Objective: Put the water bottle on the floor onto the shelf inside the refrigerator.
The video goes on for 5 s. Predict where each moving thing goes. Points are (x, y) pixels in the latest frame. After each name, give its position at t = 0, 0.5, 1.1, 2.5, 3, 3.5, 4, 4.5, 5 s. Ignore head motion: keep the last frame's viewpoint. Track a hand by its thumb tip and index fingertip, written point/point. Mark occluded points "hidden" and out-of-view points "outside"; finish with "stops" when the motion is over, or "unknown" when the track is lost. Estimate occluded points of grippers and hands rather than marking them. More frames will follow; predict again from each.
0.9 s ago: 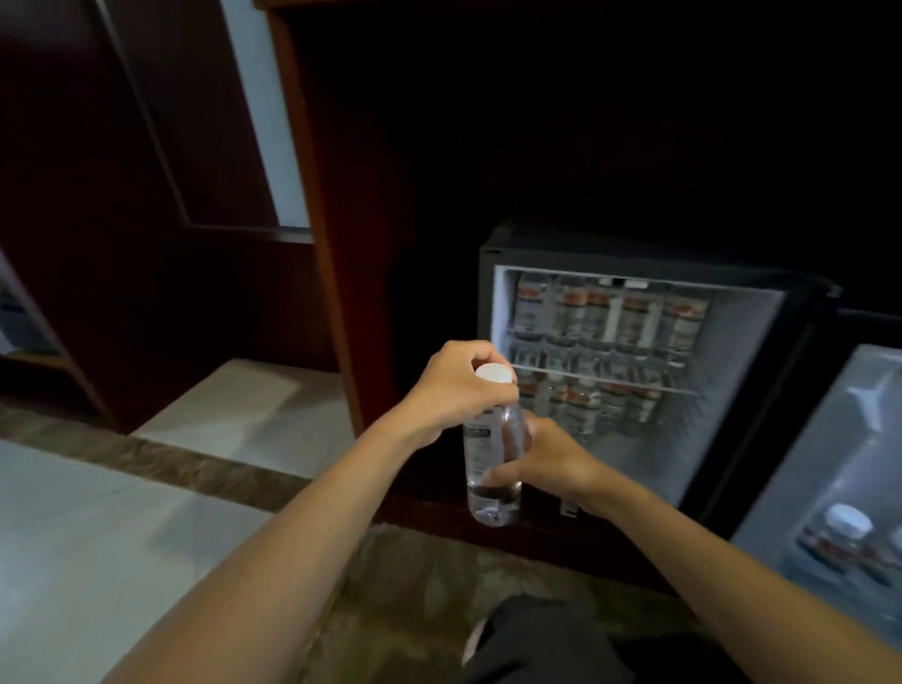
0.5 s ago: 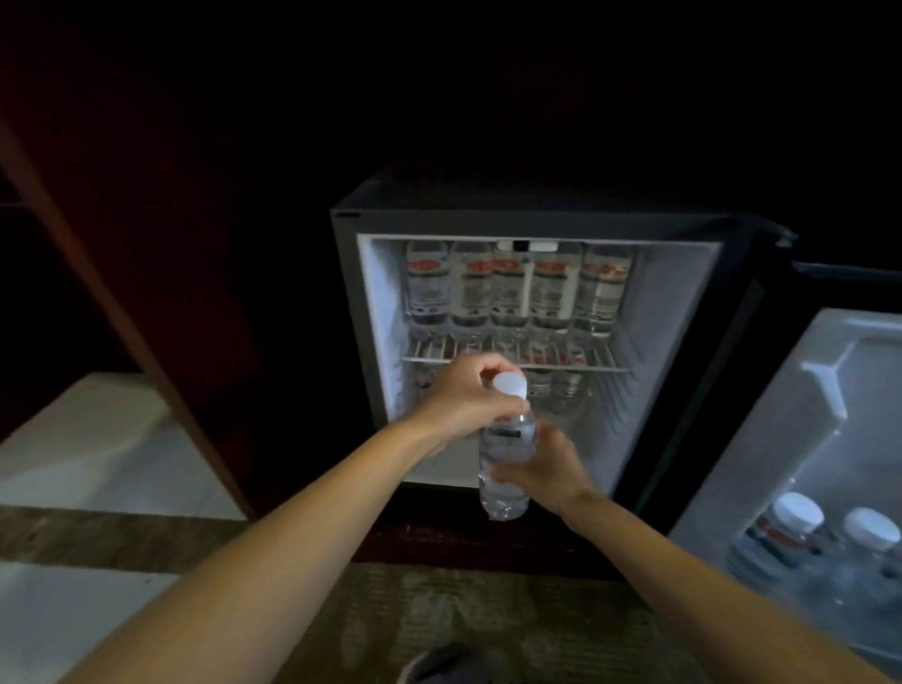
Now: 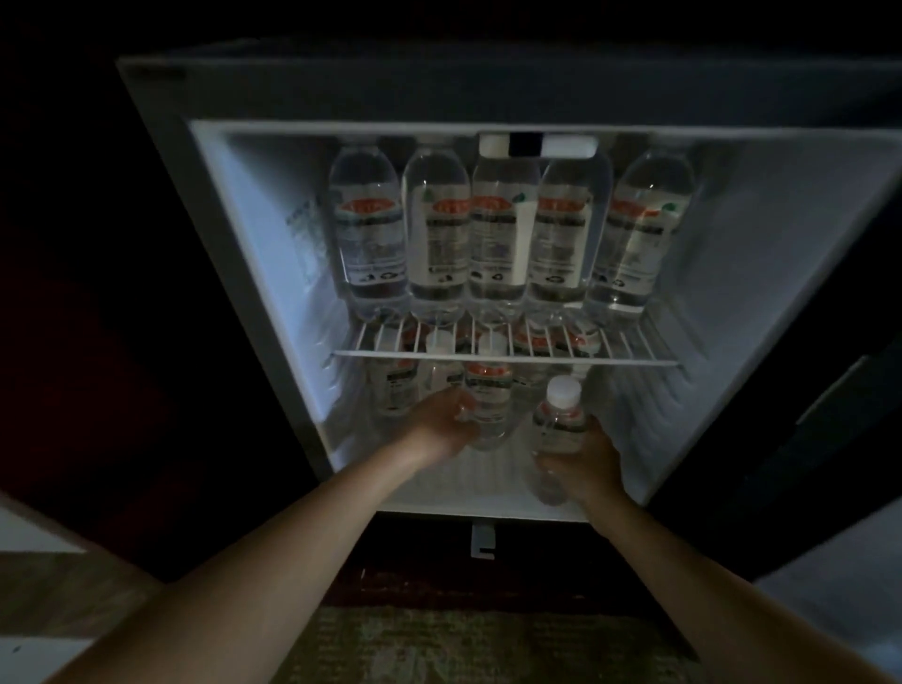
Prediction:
clear water bottle with white cap: (558, 439) (538, 396) stops
left hand: (476, 424)/(474, 404) (468, 415)/(462, 379) (435, 448)/(440, 409) unknown
right hand: (533, 457)/(551, 424) (514, 420)/(535, 390) (518, 462)/(538, 446) unknown

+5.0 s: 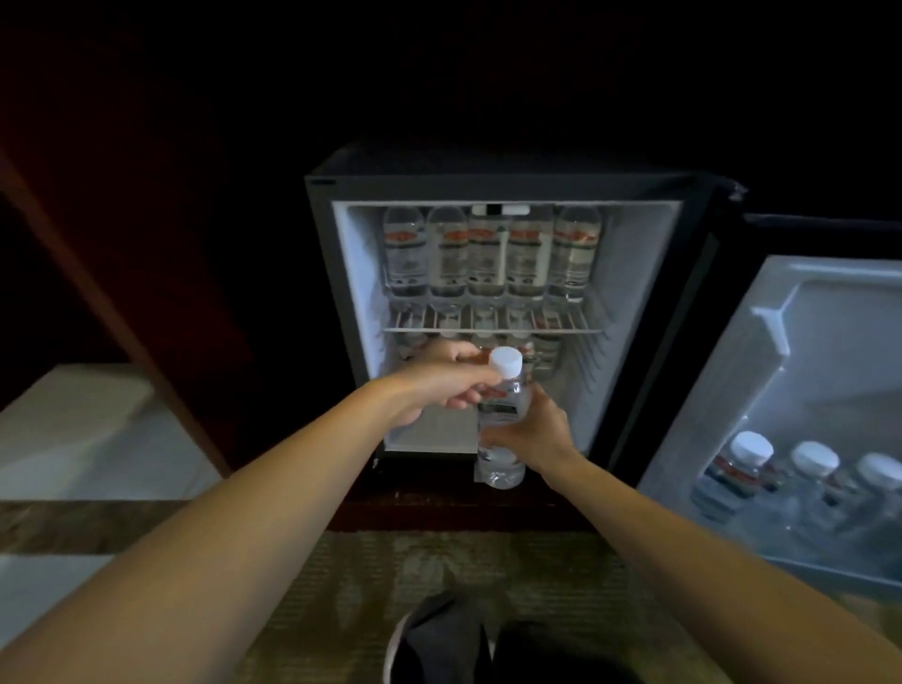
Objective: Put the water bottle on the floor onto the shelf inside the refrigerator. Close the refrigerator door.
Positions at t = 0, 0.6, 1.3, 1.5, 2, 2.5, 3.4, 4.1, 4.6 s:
clear water bottle with white cap: (503, 420) (544, 379) (552, 362) (551, 361) (557, 359) hidden hidden hidden hidden
black mini refrigerator door: (796, 409) (796, 409) (796, 409) (796, 409) (796, 409) (796, 409) outside outside (746, 659)
left hand: (504, 377)/(504, 367) (495, 381)/(493, 379) (495, 376)/(498, 368) (495, 377)/(502, 366) (538, 348)/(554, 342) (901, 258)/outside outside outside outside
right hand: (482, 430)/(508, 391) (522, 388)/(549, 379) (536, 382)/(556, 382) (535, 384)/(547, 385) (566, 387)/(558, 391) outside outside outside outside

